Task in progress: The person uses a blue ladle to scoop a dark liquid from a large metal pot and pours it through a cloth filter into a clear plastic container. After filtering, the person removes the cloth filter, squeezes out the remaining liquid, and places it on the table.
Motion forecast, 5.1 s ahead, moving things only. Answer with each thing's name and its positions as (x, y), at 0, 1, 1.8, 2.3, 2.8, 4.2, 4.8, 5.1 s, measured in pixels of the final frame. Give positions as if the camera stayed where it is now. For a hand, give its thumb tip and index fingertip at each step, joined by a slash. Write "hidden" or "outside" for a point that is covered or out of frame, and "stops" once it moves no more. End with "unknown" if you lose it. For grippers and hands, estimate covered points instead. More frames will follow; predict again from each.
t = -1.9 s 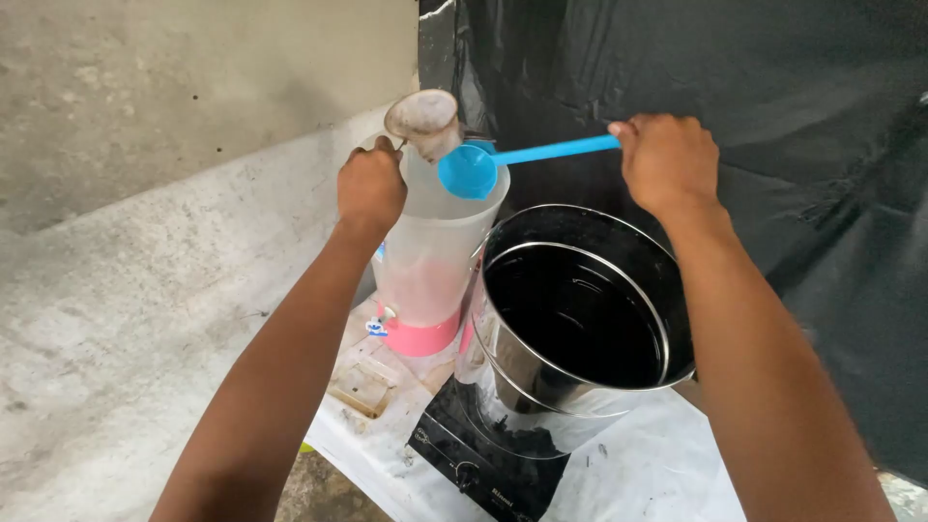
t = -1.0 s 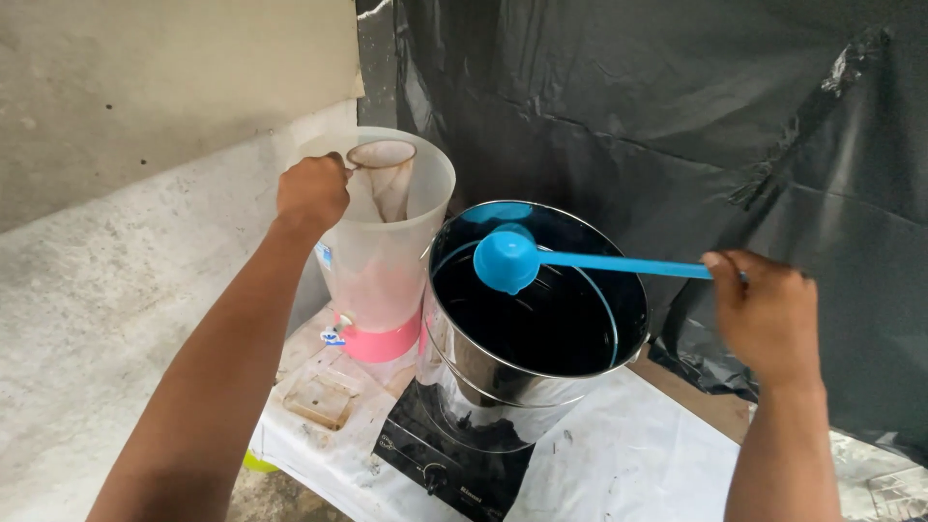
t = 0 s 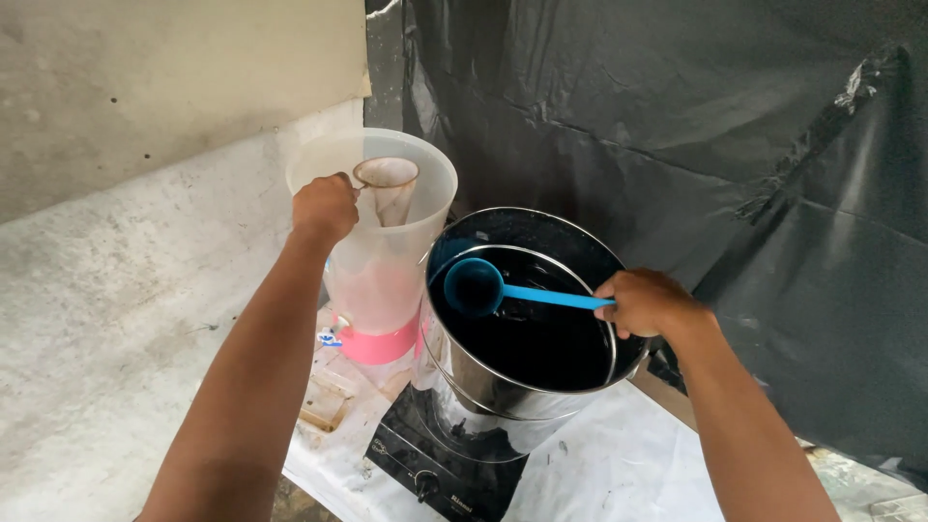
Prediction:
blue plastic ladle: (503, 290) (524, 300) (533, 296) (548, 261) (546, 288) (433, 137) (415, 139) (420, 131)
right hand: (600, 313)/(599, 303) (577, 306)/(594, 309) (633, 293)/(660, 330) (661, 263)/(692, 302) (648, 288)/(687, 316) (505, 159)/(522, 166) (485, 153)/(503, 171) (489, 157)/(507, 160)

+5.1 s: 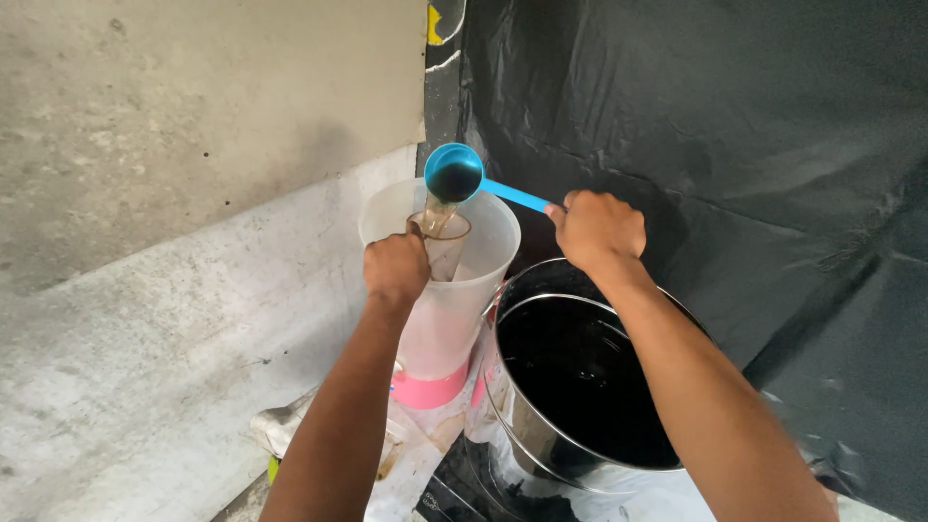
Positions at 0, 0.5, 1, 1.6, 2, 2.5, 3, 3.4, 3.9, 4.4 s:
blue plastic ladle: (481, 183) (494, 181) (490, 175) (485, 182) (483, 180) (504, 180) (588, 211) (614, 301) (589, 340) (579, 355)
left hand: (410, 248)/(406, 233) (406, 259)/(405, 245) (406, 254)/(402, 243) (405, 251)/(404, 243) (412, 242)/(407, 243) (414, 241)/(409, 248) stops
right hand: (552, 209)/(567, 211) (563, 218)/(578, 220) (566, 221)/(580, 211) (562, 229)/(576, 215) (559, 231)/(574, 219) (578, 238)/(589, 243) (740, 255)/(756, 286) (768, 332)/(778, 359) (677, 369)/(681, 360) (655, 383)/(662, 371)

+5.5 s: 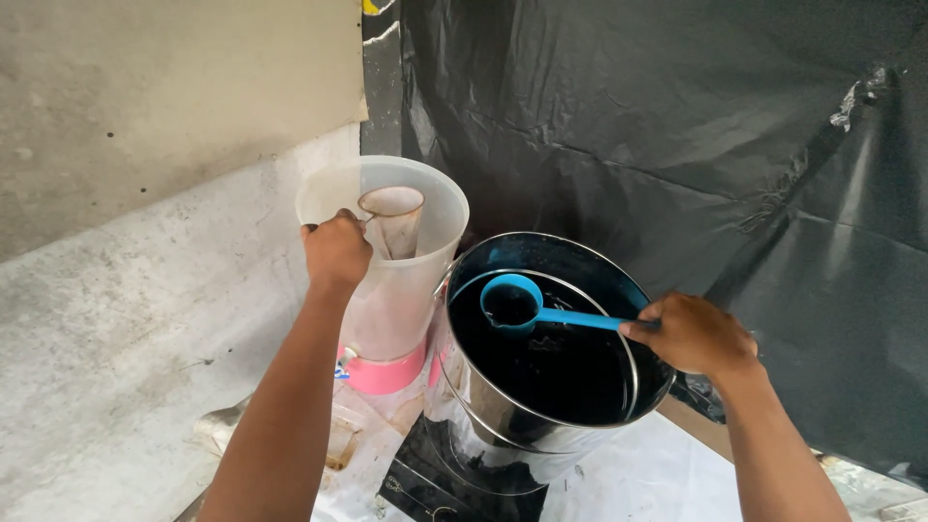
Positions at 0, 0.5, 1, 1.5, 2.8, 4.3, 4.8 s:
blue plastic ladle: (541, 313) (547, 300) (565, 259) (558, 237) (452, 151) (437, 150) (431, 144)
left hand: (359, 227)/(352, 235) (345, 243)/(353, 234) (350, 243)/(358, 233) (351, 247)/(358, 238) (355, 227)/(352, 228) stops
right hand: (618, 329)/(637, 327) (649, 316)/(650, 334) (691, 280)/(689, 309) (689, 248)/(689, 273) (520, 159)/(533, 162) (510, 183)/(523, 184) (509, 181)/(523, 178)

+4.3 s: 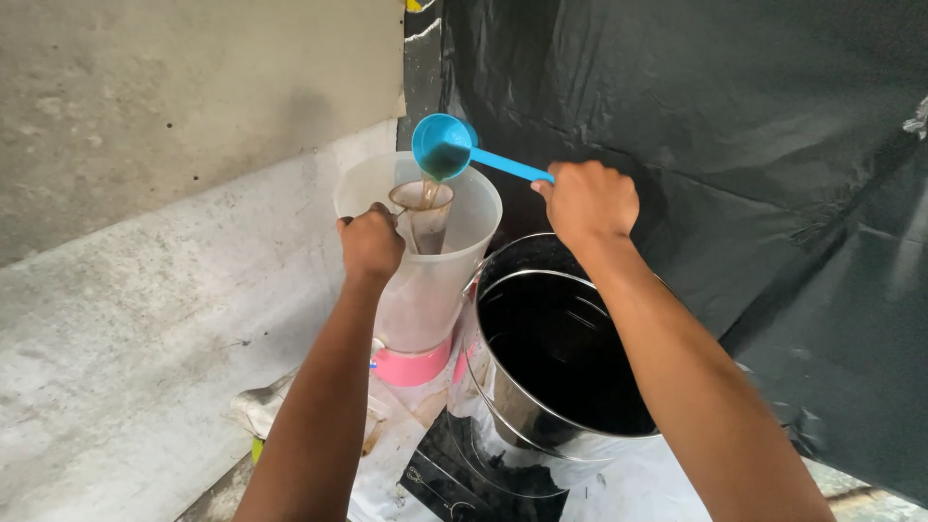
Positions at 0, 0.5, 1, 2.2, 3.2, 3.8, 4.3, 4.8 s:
blue plastic ladle: (471, 152) (466, 146) (462, 144) (575, 230) (577, 313) (566, 332) (548, 334) (555, 324)
right hand: (544, 188)/(557, 190) (543, 186)/(557, 183) (541, 185)/(551, 177) (708, 280)/(691, 293) (662, 343)/(661, 335) (632, 337)/(637, 347) (625, 332)/(634, 358) (651, 326)/(663, 358)

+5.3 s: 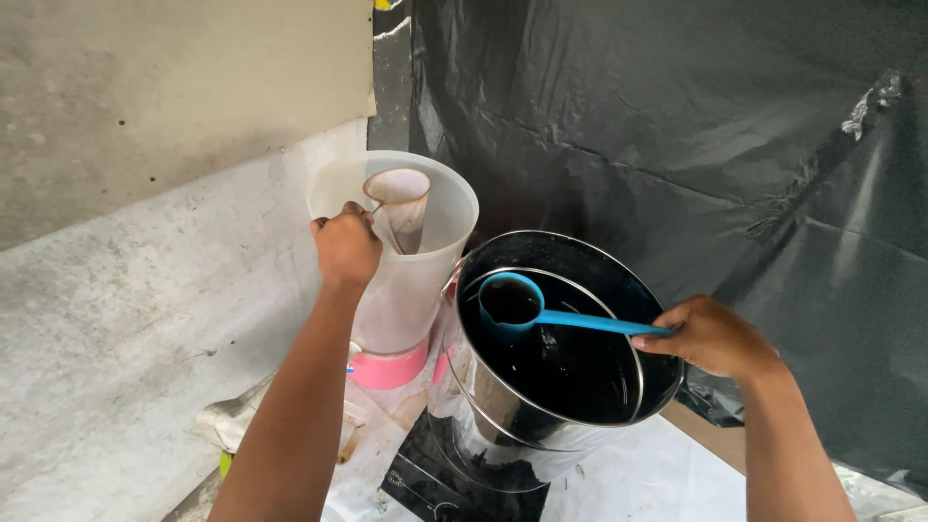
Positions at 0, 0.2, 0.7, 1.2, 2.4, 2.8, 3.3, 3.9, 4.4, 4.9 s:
blue plastic ladle: (541, 316) (543, 314) (553, 320) (555, 306) (559, 294) (569, 274) (538, 198) (466, 155) (455, 153) (447, 154)
right hand: (632, 343)/(644, 357) (635, 340)/(644, 355) (640, 343)/(652, 353) (648, 333)/(663, 337) (662, 327)/(672, 340) (681, 312)/(688, 335) (652, 216)/(661, 227) (530, 175)/(554, 176) (521, 178)/(536, 173) (513, 185)/(525, 176)

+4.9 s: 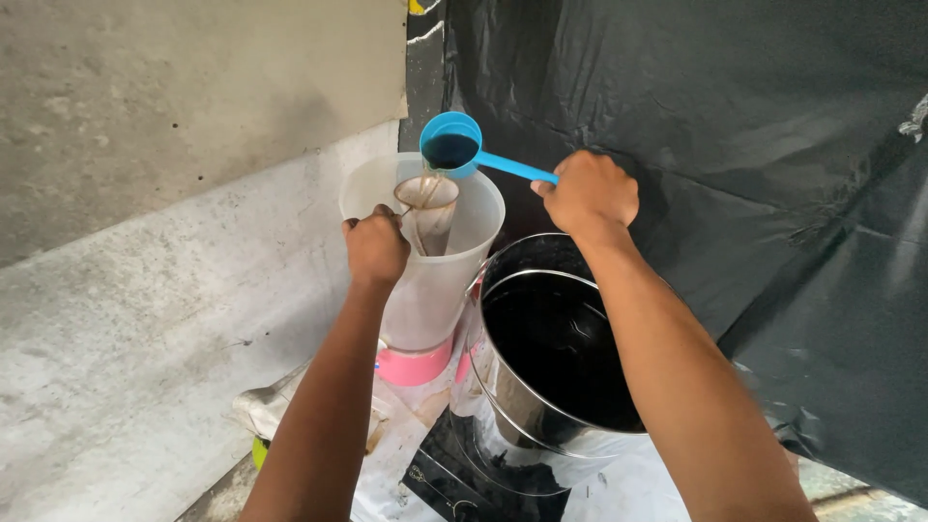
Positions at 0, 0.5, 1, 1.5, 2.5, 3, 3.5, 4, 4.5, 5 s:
blue plastic ladle: (478, 157) (477, 156) (479, 155) (479, 151) (474, 146) (471, 148) (461, 146) (459, 143) (470, 150) (486, 152)
right hand: (543, 188)/(555, 179) (540, 191)/(553, 179) (544, 192)/(556, 180) (548, 189)/(558, 177) (542, 189)/(556, 179) (543, 194)/(554, 183) (536, 196)/(545, 188) (537, 196)/(551, 194) (535, 206)/(551, 198) (557, 216)/(559, 229)

